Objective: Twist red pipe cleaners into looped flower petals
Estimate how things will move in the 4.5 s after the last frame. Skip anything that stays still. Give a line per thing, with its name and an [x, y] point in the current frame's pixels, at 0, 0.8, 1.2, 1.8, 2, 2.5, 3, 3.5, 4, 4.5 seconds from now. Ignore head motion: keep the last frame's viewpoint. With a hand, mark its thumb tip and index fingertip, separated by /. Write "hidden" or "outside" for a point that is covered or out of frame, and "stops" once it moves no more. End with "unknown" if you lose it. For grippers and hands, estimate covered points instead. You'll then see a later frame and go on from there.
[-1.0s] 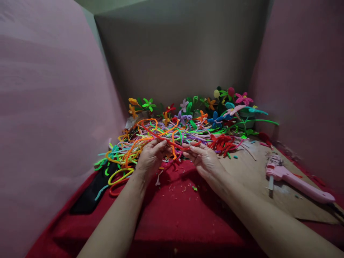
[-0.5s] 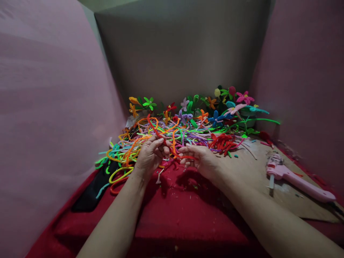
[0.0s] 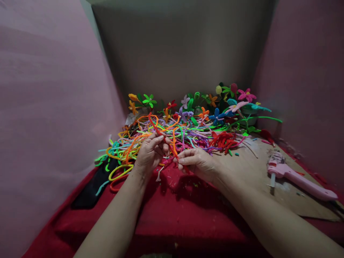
red pipe cleaner: [168, 142] [178, 146] [179, 147] [179, 157] [171, 162] [171, 162] hidden hidden hidden hidden
light blue pipe cleaner: [102, 187] [102, 187] [102, 187] [102, 187] [102, 187] [102, 187] [102, 187] [115, 204] stops
looped yellow pipe cleaner: [120, 172] [120, 172] [120, 172] [120, 172] [120, 172] [120, 172] [109, 176] [126, 181] [140, 186] [140, 186]
left hand: [165, 138]/[165, 136] [183, 153]/[182, 156] [184, 152]/[182, 158] [171, 155]/[173, 160] [113, 162]/[114, 160] [100, 178]/[93, 173] [97, 182]/[94, 176] [90, 186]/[91, 179] [87, 189]/[88, 182] [86, 190]/[86, 181]
right hand: [179, 163]/[178, 162] [182, 152]/[179, 153] [182, 154]/[177, 148] [188, 158]/[184, 158] [185, 156]/[182, 153] [183, 159]/[178, 158] [105, 188]/[104, 176] [115, 183]/[105, 186] [122, 154]/[120, 152] unknown

